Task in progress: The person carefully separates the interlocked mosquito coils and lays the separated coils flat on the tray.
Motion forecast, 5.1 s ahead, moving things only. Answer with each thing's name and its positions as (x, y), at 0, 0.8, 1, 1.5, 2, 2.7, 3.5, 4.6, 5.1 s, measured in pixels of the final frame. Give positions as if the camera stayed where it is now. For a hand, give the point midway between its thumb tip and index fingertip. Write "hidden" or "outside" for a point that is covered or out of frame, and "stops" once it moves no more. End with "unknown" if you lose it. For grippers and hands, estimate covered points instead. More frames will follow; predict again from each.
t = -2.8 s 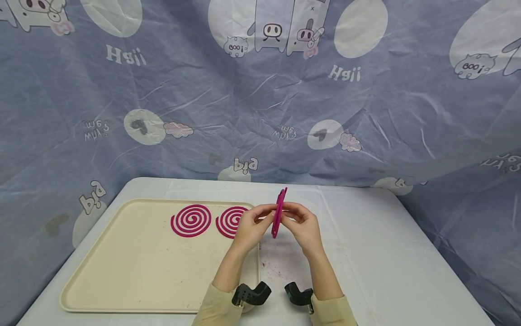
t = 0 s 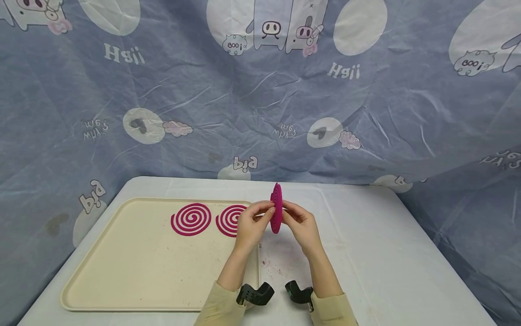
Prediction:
magenta spiral mosquito coil: (276, 208) (276, 211) (275, 211) (275, 212) (276, 212) (274, 215) (269, 218) (262, 226) (260, 230)
magenta spiral mosquito coil: (278, 208) (279, 212) (279, 212) (279, 213) (279, 214) (277, 216) (272, 219) (270, 226) (271, 231)
left hand: (280, 207) (279, 208) (279, 208) (279, 206) (280, 209) (278, 213) (275, 215) (268, 214) (267, 219)
right hand: (286, 208) (286, 210) (286, 210) (284, 210) (285, 208) (283, 212) (278, 215) (275, 220) (274, 223)

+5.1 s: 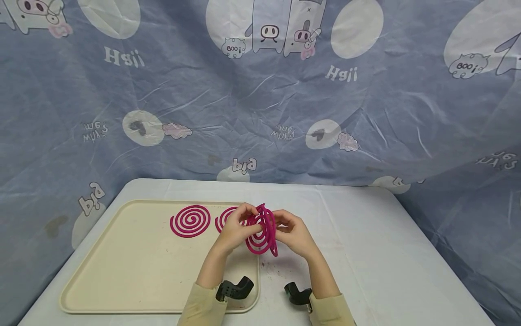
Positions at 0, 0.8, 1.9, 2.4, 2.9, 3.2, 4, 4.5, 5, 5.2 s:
magenta spiral mosquito coil: (259, 231) (259, 232) (259, 232) (256, 233) (257, 232) (254, 231) (250, 230) (254, 227) (260, 220) (255, 215)
magenta spiral mosquito coil: (270, 232) (271, 231) (272, 232) (276, 231) (275, 230) (277, 230) (286, 227) (288, 223) (287, 217) (288, 213)
left hand: (266, 220) (266, 219) (267, 222) (266, 224) (266, 222) (264, 222) (257, 218) (261, 215) (263, 210) (258, 205)
right hand: (273, 223) (275, 225) (278, 226) (280, 228) (281, 226) (282, 219) (294, 213) (298, 207) (299, 202) (301, 200)

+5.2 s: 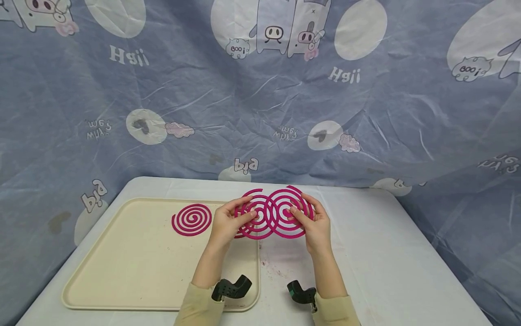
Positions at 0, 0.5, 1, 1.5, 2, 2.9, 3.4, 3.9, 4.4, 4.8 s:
magenta spiral mosquito coil: (256, 215) (258, 227) (257, 228) (254, 215) (252, 212) (254, 218) (256, 222) (254, 215) (255, 212) (250, 232)
magenta spiral mosquito coil: (290, 213) (289, 223) (291, 231) (288, 217) (282, 223) (287, 219) (288, 219) (292, 215) (291, 216) (290, 235)
left hand: (260, 204) (267, 219) (266, 220) (260, 213) (256, 211) (253, 207) (254, 209) (250, 204) (251, 201) (257, 214)
right hand: (303, 200) (301, 208) (300, 209) (303, 207) (301, 214) (304, 208) (305, 207) (309, 201) (310, 204) (300, 217)

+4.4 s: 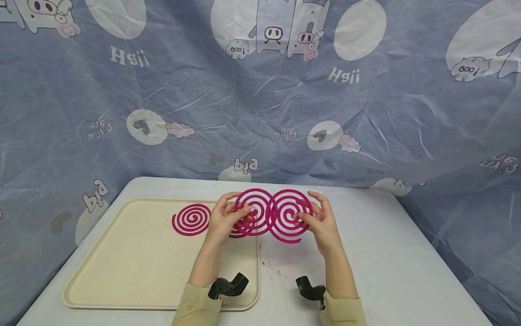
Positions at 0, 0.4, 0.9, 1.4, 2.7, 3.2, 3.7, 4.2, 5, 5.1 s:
magenta spiral mosquito coil: (255, 212) (249, 231) (249, 214) (250, 206) (246, 204) (230, 200) (197, 213) (185, 224) (178, 239) (178, 240)
magenta spiral mosquito coil: (291, 216) (289, 235) (288, 211) (289, 205) (297, 205) (298, 208) (261, 217) (253, 239) (235, 248) (233, 251)
left hand: (251, 201) (257, 214) (247, 201) (243, 198) (236, 198) (216, 192) (185, 202) (175, 210) (174, 225) (175, 227)
right hand: (309, 203) (300, 216) (306, 201) (308, 202) (319, 199) (319, 199) (282, 212) (272, 225) (258, 236) (256, 238)

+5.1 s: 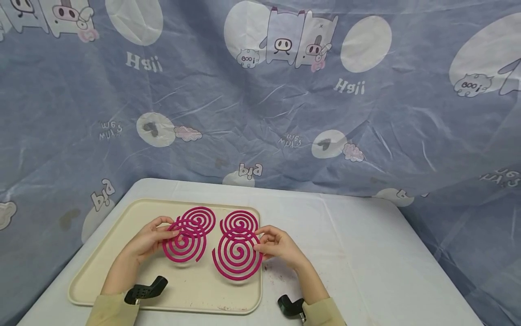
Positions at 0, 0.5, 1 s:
magenta spiral mosquito coil: (184, 241) (184, 253) (184, 259)
magenta spiral mosquito coil: (238, 254) (233, 261) (232, 266)
left hand: (181, 228) (186, 236) (183, 248)
right hand: (261, 241) (254, 248) (255, 253)

